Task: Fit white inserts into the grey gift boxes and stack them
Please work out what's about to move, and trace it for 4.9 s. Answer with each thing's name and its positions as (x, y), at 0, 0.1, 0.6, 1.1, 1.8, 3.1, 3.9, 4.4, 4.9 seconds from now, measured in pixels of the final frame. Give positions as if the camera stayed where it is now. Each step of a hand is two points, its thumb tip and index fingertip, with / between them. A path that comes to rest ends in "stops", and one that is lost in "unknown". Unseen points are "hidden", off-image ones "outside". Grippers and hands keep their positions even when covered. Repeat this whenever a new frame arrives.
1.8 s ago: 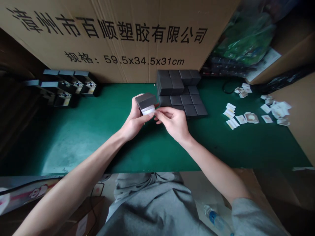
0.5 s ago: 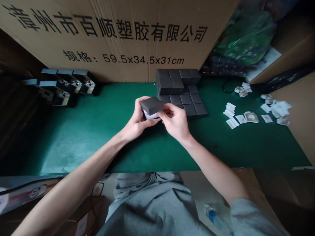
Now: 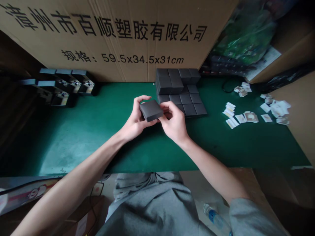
left hand: (157, 123)/(150, 99) (157, 124)/(149, 98) (160, 122)/(153, 98) (158, 121)/(155, 105) (159, 126)/(159, 104) (155, 112)/(158, 107) (160, 124)/(159, 107) (159, 123)/(158, 100) (155, 110)/(157, 103)
right hand: (154, 110)/(156, 109) (154, 110)/(156, 108) (152, 111)/(155, 105) (154, 109)/(153, 102) (153, 110)/(153, 105) (154, 110)/(153, 106) (156, 108)/(153, 104) (153, 112)/(152, 104) (159, 105)/(158, 99)

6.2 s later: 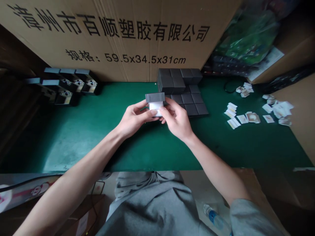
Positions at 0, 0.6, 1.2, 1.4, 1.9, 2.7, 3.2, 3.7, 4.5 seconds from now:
grey hinged gift box: (156, 104) (156, 103) (156, 103) (156, 104) (156, 103) (155, 104) (155, 104) (152, 106) (146, 109)
left hand: (157, 112)/(158, 104) (156, 107)/(158, 106) (156, 109)/(156, 112) (157, 109)/(157, 111) (157, 108)/(155, 110) (159, 110)/(158, 108) (159, 112)/(158, 108) (153, 105)/(154, 112) (151, 106)/(151, 110)
right hand: (159, 107)/(158, 99) (159, 107)/(160, 102) (158, 107)/(159, 103) (159, 108)/(161, 98) (160, 107)/(162, 96) (160, 109)/(161, 97) (159, 109)/(160, 98) (157, 111)/(159, 96) (167, 108)/(165, 97)

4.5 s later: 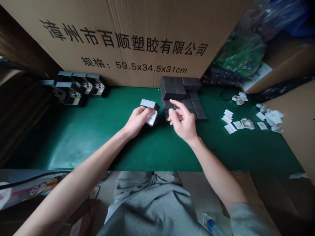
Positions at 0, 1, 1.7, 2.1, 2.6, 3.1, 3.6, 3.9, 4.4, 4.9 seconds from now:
grey hinged gift box: (150, 111) (151, 111) (152, 111) (151, 111) (151, 110) (152, 110) (158, 110) (157, 109) (161, 113) (160, 114)
white lid insert card: (238, 125) (238, 125) (236, 123) (221, 114) (167, 108) (169, 105) (173, 103) (161, 108) (160, 110) (160, 111)
left hand: (155, 109)/(155, 113) (156, 107)/(156, 112) (156, 108)/(156, 113) (155, 108)/(155, 110) (155, 109)/(155, 106) (156, 111)/(157, 105) (162, 119)/(157, 104) (162, 120)/(155, 102) (164, 125)/(159, 103) (163, 118)/(160, 103)
right hand: (170, 111)/(168, 102) (234, 127)/(236, 125) (236, 125)/(235, 123) (220, 114)/(227, 104) (167, 110)/(165, 101) (169, 109)/(175, 110) (172, 109)/(173, 103) (170, 111)/(167, 107) (167, 115)/(162, 111) (168, 113)/(163, 110)

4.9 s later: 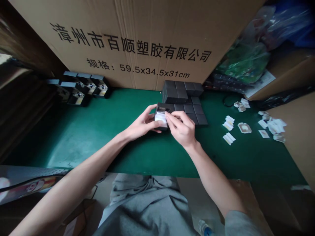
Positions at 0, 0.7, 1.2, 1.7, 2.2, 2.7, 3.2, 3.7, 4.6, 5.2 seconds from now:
grey hinged gift box: (161, 117) (159, 118) (160, 119) (159, 123) (159, 124) (159, 128) (160, 129) (162, 128) (161, 128) (166, 121)
white lid insert card: (161, 116) (159, 116) (160, 118) (162, 119) (163, 120) (161, 123) (161, 123) (163, 123) (162, 124) (167, 116)
left hand: (164, 122)/(161, 107) (163, 115)/(160, 110) (162, 116)/(161, 112) (162, 116)/(161, 115) (164, 119)/(162, 118) (162, 120)/(159, 120) (161, 120)/(157, 119) (163, 124)/(160, 117) (160, 123)/(160, 119) (167, 136)/(167, 107)
right hand: (169, 117)/(164, 114) (167, 118)/(162, 116) (167, 119)/(169, 106) (169, 117)/(164, 111) (168, 119)/(165, 110) (167, 120)/(163, 114) (166, 120)/(162, 115) (168, 119)/(164, 114) (168, 120)/(162, 114) (174, 115)/(171, 107)

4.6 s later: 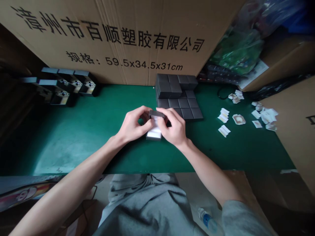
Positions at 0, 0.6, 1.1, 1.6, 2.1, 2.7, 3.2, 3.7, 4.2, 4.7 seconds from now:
grey hinged gift box: (155, 125) (159, 118) (154, 109) (154, 109) (154, 110) (155, 112) (157, 115) (160, 121) (159, 115) (154, 114)
white lid insert card: (156, 121) (160, 112) (154, 103) (154, 103) (155, 104) (157, 106) (159, 110) (163, 116) (167, 112) (162, 114)
left hand: (154, 120)/(153, 115) (161, 134)/(160, 103) (159, 122)/(149, 95) (159, 122)/(149, 95) (158, 124)/(150, 96) (157, 124)/(151, 100) (158, 126)/(154, 102) (158, 133)/(160, 105) (151, 113)/(156, 122) (144, 107)/(155, 122)
right hand: (162, 116)/(155, 111) (167, 111)/(164, 103) (169, 109)/(164, 111) (165, 110)/(162, 111) (167, 109)/(166, 113) (169, 109)/(166, 110) (169, 106)/(164, 107) (169, 103)/(161, 115) (172, 106)/(158, 109) (164, 113)/(155, 109)

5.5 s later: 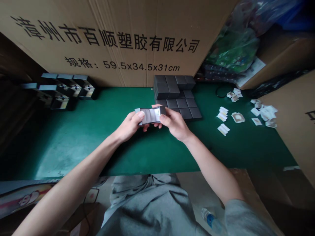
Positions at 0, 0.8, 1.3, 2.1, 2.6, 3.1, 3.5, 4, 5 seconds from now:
grey hinged gift box: (150, 116) (150, 116) (150, 117) (150, 119) (151, 119) (151, 119) (152, 119) (156, 118) (187, 97)
left hand: (143, 112)/(149, 123) (147, 114)/(146, 120) (148, 114)/(145, 121) (154, 119)/(142, 121) (155, 120)/(142, 121) (155, 120)/(142, 121) (151, 115)/(143, 123) (152, 114)/(144, 124) (154, 117)/(150, 126)
right hand: (157, 116)/(151, 108) (155, 118)/(151, 109) (154, 120)/(150, 109) (152, 123)/(148, 110) (151, 126)/(148, 110) (150, 129)/(149, 111) (150, 126)/(149, 112) (154, 120)/(151, 110) (185, 104)/(195, 86)

